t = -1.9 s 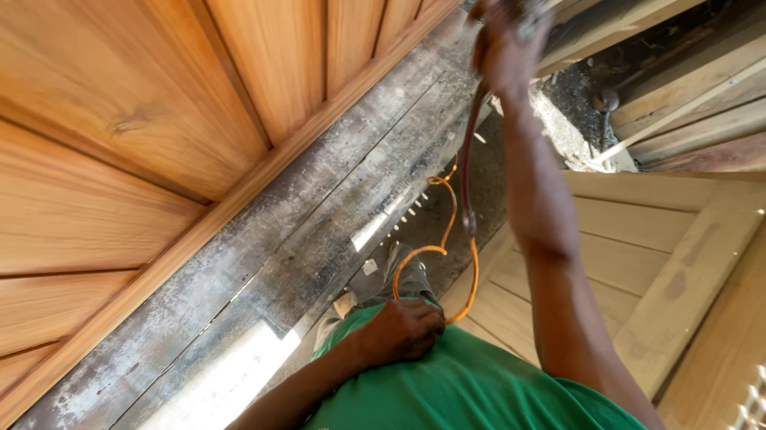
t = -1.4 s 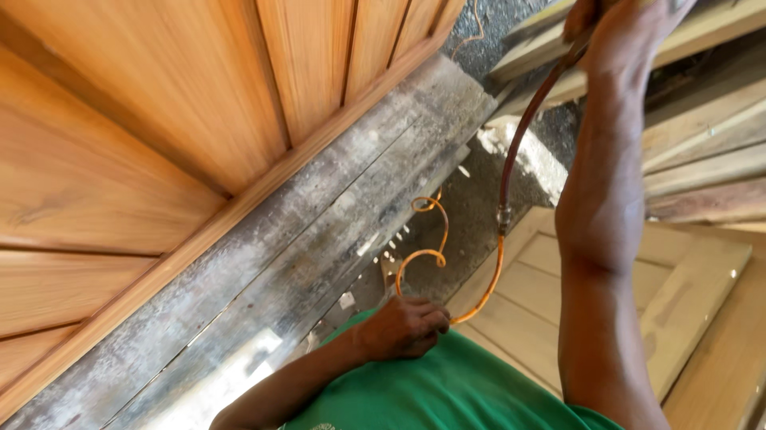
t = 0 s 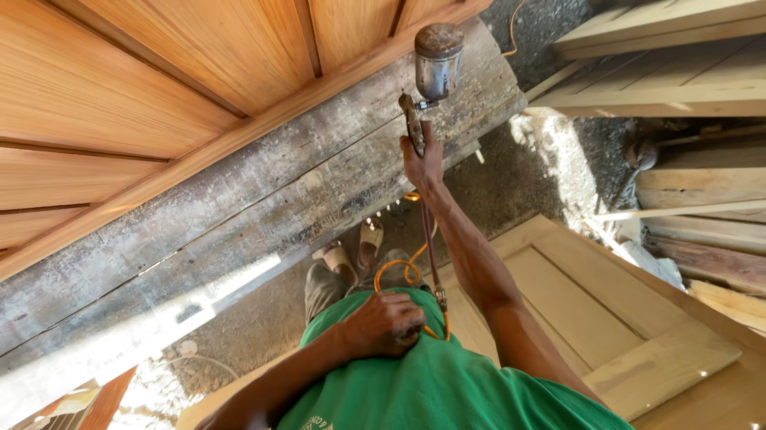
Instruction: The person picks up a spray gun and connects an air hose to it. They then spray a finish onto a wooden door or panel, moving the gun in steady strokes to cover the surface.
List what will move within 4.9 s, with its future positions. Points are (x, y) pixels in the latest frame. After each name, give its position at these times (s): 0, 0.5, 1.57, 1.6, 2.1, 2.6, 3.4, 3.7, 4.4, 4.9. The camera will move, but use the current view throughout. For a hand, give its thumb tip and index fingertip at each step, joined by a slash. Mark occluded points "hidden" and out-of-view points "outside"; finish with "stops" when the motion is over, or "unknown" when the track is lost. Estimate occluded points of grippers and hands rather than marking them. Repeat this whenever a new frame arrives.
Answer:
metal spray gun with cup: (419, 104) (617, 10) outside outside outside (527, 20) (595, 69) (631, 126) outside outside
orange air hose: (446, 328) (467, 326) (581, 239) (582, 238) (560, 255) (545, 267) (550, 237) (523, 213) (590, 180) (616, 166)
left hand: (415, 332)/(412, 326) (417, 344)/(418, 337) (508, 281)/(508, 273) (510, 281)/(509, 273) (518, 287)/(515, 278) (520, 287)/(517, 278) (475, 186)/(486, 159) (549, 140)/(555, 118) (658, 182)/(654, 194) outside
right hand: (402, 130)/(410, 126) (564, 3)/outside outside outside outside (502, 46)/(513, 46) (560, 117)/(554, 100) (601, 170)/(584, 146) outside outside

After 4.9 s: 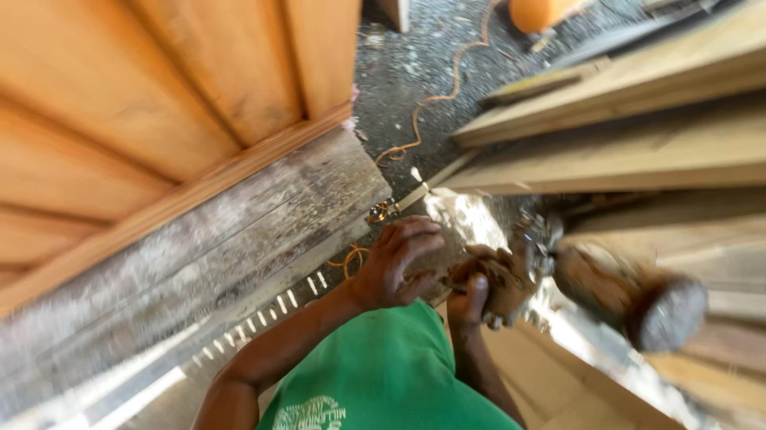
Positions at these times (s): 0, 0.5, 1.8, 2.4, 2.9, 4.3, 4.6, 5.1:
metal spray gun with cup: (545, 265) (490, 240) (529, 145) outside outside (405, 109) (416, 83) (529, 8)
orange air hose: (352, 259) (403, 243) (363, 270) (391, 257) (401, 262) (415, 302) (444, 296) (468, 259)
left hand: (445, 273)/(448, 243) (474, 314)/(473, 315) (369, 285)/(364, 281) (350, 293)/(346, 290) (348, 302)/(344, 299) (360, 326)/(357, 318) (372, 322)/(369, 313) (392, 309)/(388, 301)
right hand: (483, 279)/(499, 251) (457, 294)/(465, 258) (473, 181)/(467, 142) outside (430, 13)/(434, 7) (394, 123)/(396, 126) (416, 103)/(412, 110) outside

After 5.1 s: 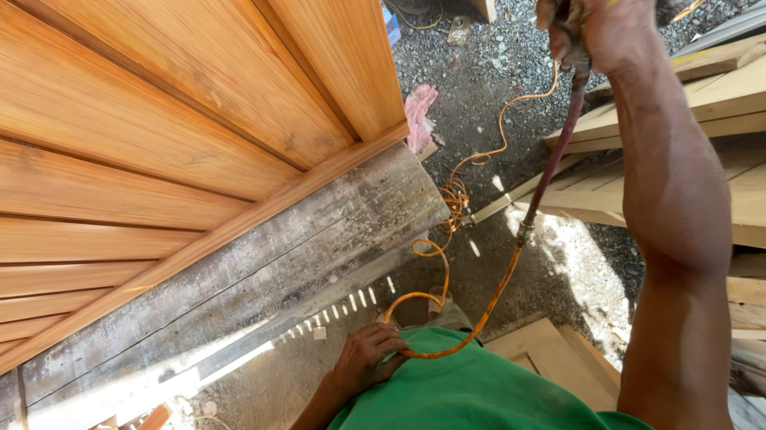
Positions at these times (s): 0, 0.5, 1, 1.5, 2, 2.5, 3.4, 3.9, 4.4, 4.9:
metal spray gun with cup: (572, 26) (547, 29) (506, 55) (478, 103) (440, 156) (416, 148) (405, 116) (395, 134) (391, 179) (367, 180)
orange air hose: (479, 327) (466, 317) (472, 332) (463, 344) (424, 356) (403, 369) (343, 345) (366, 367) (366, 385) (355, 396)
left hand: (409, 356)/(405, 348) (410, 356)/(408, 347) (405, 364)/(402, 357) (397, 371)/(396, 365) (362, 362)/(360, 357) (355, 365)/(352, 359) (347, 372)/(340, 369) (341, 386)/(338, 380) (334, 407)/(328, 403) (328, 411)/(323, 408)
right hand: outside/(550, 10) outside/(534, 11) (494, 78)/(507, 78) (472, 128)/(479, 135) (429, 177)/(430, 178) (407, 172)/(412, 174) (366, 122)/(378, 108) (385, 161)/(395, 159) (382, 197)/(388, 194) (359, 204)/(364, 202)

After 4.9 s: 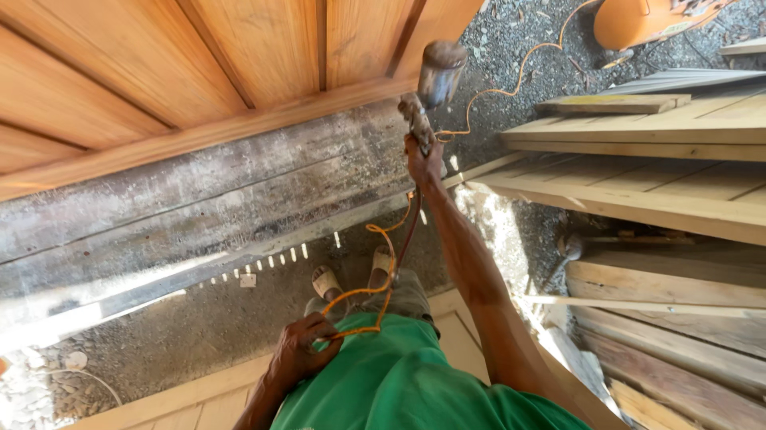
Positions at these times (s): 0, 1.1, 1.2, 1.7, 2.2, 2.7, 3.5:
metal spray gun with cup: (423, 109) (591, 4) (574, 11) (474, 63) (421, 105) (402, 96) outside
orange air hose: (376, 326) (371, 298) (375, 302) (376, 322) (389, 321) (400, 315) (388, 283)
left hand: (339, 341)/(335, 337) (344, 334)/(336, 331) (342, 334)/(334, 331) (327, 344)/(322, 339) (336, 339)/(333, 332) (353, 335)/(347, 328) (352, 320)/(347, 316)
right hand: (406, 132)/(408, 132) outside/(536, 7) outside/(524, 15) (455, 84)/(456, 87) (405, 124)/(414, 116) (388, 125)/(391, 130) (489, 10)/(471, 32)

